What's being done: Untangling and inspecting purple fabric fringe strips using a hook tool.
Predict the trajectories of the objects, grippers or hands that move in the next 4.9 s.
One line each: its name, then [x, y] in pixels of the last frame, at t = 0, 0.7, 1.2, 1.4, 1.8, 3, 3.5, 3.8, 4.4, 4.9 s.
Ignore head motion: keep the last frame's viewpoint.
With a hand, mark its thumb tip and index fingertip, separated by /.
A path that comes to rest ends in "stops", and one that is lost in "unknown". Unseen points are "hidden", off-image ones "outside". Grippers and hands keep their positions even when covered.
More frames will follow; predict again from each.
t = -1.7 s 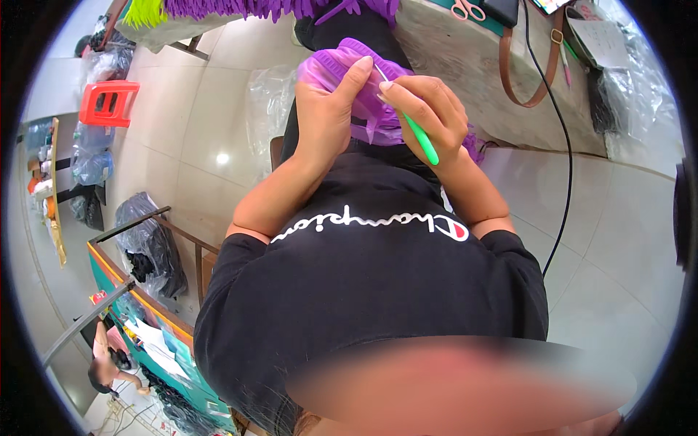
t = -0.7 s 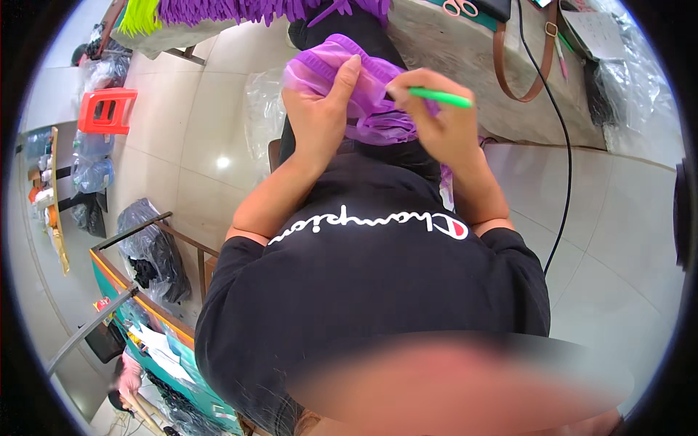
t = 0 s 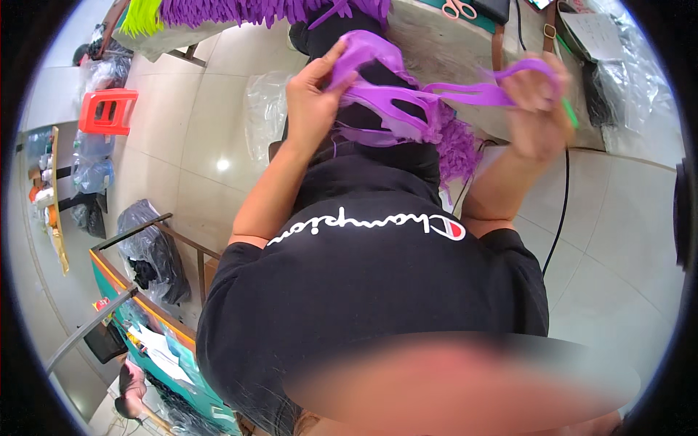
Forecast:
green-handled hook tool: [568, 110] [448, 128] [438, 118] [427, 126] [590, 90] [414, 140] [490, 98] [440, 93] [620, 130] hidden
small bunch of purple fabric strips: [382, 89] [350, 87] [354, 95] [357, 93] [403, 100] [369, 89] [379, 97] [383, 99] [508, 121] [484, 52]
left hand: [356, 75]/[344, 40] [348, 86]/[351, 62] [354, 90]/[356, 71] [354, 90]/[353, 76] [311, 106]/[312, 103] [365, 70]/[363, 67] [359, 65]/[354, 67] [376, 80]/[370, 73] [291, 113]/[291, 82] [463, 92]/[474, 66]
right hand: [546, 90]/[558, 85] [453, 102]/[415, 126] [427, 81]/[399, 122] [386, 87]/[386, 101] [590, 43]/[565, 41] [372, 118]/[391, 116] [447, 70]/[435, 104] [404, 72]/[428, 91] [615, 89]/[603, 77] unknown

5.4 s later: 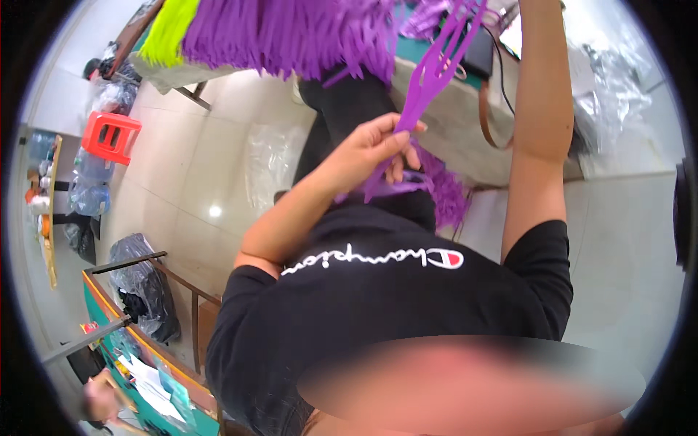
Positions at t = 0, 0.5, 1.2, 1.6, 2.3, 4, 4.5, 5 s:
green-handled hook tool: hidden hidden [409, 205] [495, 178] [446, 203] [374, 141] [205, 180] [129, 176]
small bunch of purple fabric strips: [431, 76] outside hidden hidden hidden hidden hidden hidden
sheer purple fabric scraps: [393, 187] [393, 187] [379, 193] [463, 181] hidden hidden hidden hidden
clear plastic bag: [273, 161] [273, 161] [273, 161] [273, 161] [275, 165] hidden [227, 359] [163, 155]
left hand: [407, 136]/[423, 131] [267, 8]/outside [354, 192]/[354, 187] [403, 176]/[411, 148] [303, 176]/[269, 173] unknown
right hand: outside outside [393, 197]/[403, 189] [484, 172]/[492, 174] [441, 192]/[441, 187] [351, 139]/[356, 138] [199, 182]/[197, 176] [105, 196]/[105, 190]

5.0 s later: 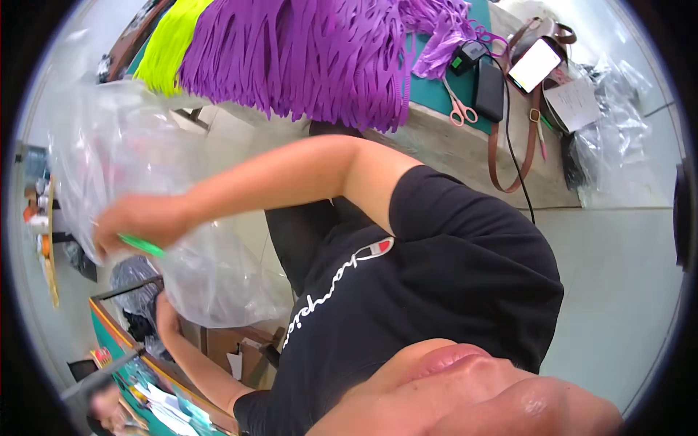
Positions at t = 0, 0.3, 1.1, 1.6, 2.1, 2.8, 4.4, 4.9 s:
green-handled hook tool: [138, 243] [263, 257] hidden hidden hidden [489, 227] [624, 375] [610, 372]
clear plastic bag: [164, 196] [171, 193] [234, 215] [247, 208] hidden hidden hidden hidden
large bundle of purple fabric strips: [440, 41] [440, 41] [459, 38] hidden hidden [363, 226] [368, 232] [368, 228]
left hand: [162, 310]/[163, 300] [196, 201]/[208, 179] [227, 219]/[224, 218] [261, 246]/[261, 236] [350, 136]/[384, 141] [292, 202]/[332, 154] [368, 239]/[357, 209] [373, 241]/[364, 214]
right hand: [116, 267]/[115, 261] [249, 259]/[249, 253] [473, 11]/[484, 10] unknown

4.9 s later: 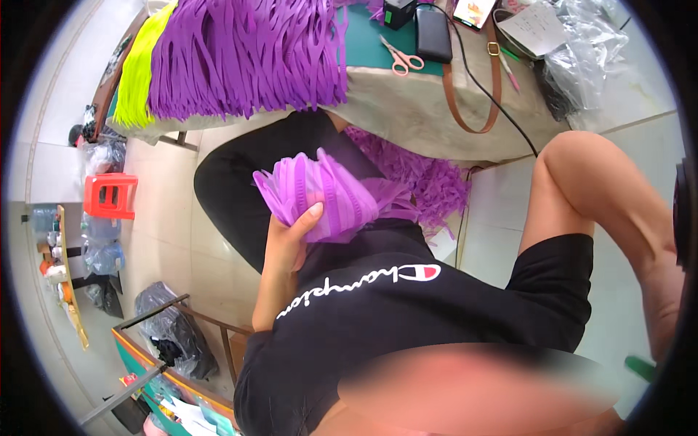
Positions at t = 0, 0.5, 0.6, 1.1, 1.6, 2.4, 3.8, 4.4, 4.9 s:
green-handled hook tool: [642, 329] [630, 325] [628, 325] [395, 102] [347, 160] [371, 163] [363, 161] [367, 163] [400, 107]
large bundle of purple fabric strips: [325, 198] [321, 201] [322, 204] [282, 178] [295, 203] [297, 202] [287, 216] [287, 216] [303, 211]
left hand: [318, 207]/[310, 184] [313, 207]/[299, 179] [309, 204]/[292, 175] [269, 197]/[262, 161] [287, 214]/[294, 180] [276, 196]/[288, 178] [293, 198]/[286, 187] [295, 198]/[285, 187] [316, 206]/[308, 189]

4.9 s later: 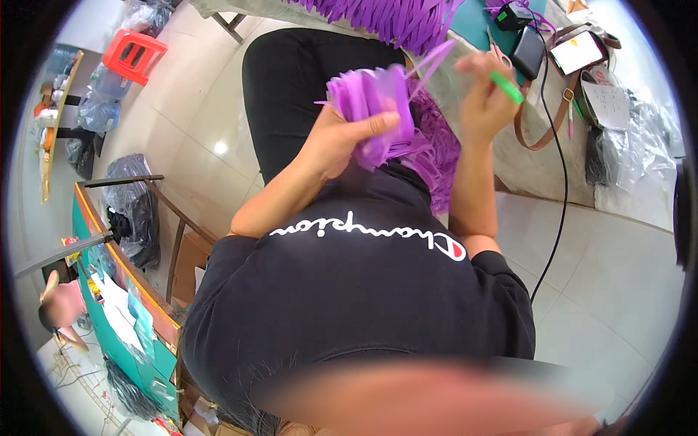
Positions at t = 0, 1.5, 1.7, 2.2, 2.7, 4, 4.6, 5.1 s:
green-handled hook tool: [504, 85] [446, 115] [513, 131] [593, 163] [469, 137] [430, 159] [492, 120] [569, 141]
large bundle of purple fabric strips: [373, 114] [379, 117] [390, 122] [400, 125] [383, 120] [375, 120] [388, 124] [402, 124]
left hand: [391, 116]/[387, 99] [389, 104]/[388, 96] [379, 98]/[377, 81] [357, 81]/[348, 58] [392, 109]/[361, 55] [383, 90]/[382, 95] [377, 85]/[376, 88] [370, 80]/[371, 60]
right hand: [484, 62]/[477, 62] [406, 100]/[425, 107] [478, 112]/[497, 116] [609, 154]/[594, 153] [461, 105]/[431, 137] [396, 127]/[406, 131] [464, 89]/[457, 118] [550, 117]/[553, 116]

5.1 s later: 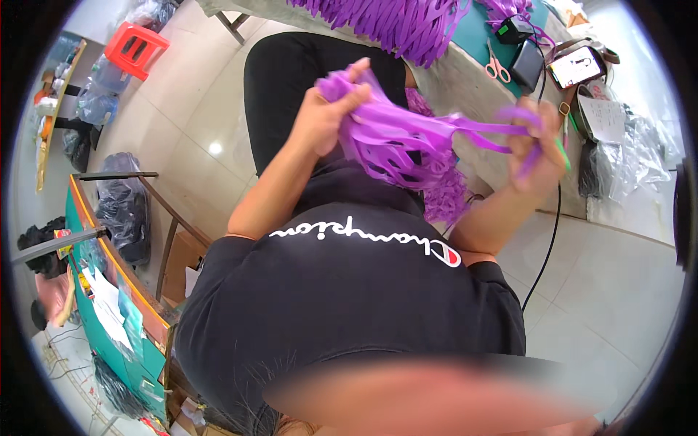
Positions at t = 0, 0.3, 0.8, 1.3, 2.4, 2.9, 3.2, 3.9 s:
green-handled hook tool: [561, 150] [532, 148] [469, 147] [453, 144] [432, 152] [419, 113] [424, 130] [443, 133]
large bundle of purple fabric strips: [395, 133] [368, 112] [371, 115] [369, 117] [372, 125] [374, 126] [378, 129] [378, 130]
left hand: [365, 89]/[366, 68] [264, 60]/[272, 47] [386, 108]/[351, 47] [384, 111]/[356, 50] [383, 98]/[380, 100] [392, 111]/[391, 86] [392, 121]/[390, 83] [391, 123]/[376, 63]
right hand: [542, 127]/[545, 127] [630, 192]/[630, 190] [473, 113]/[446, 146] [440, 98]/[427, 131] [398, 118]/[414, 148] [394, 103]/[388, 93] [393, 110]/[394, 118] [408, 114]/[413, 124]

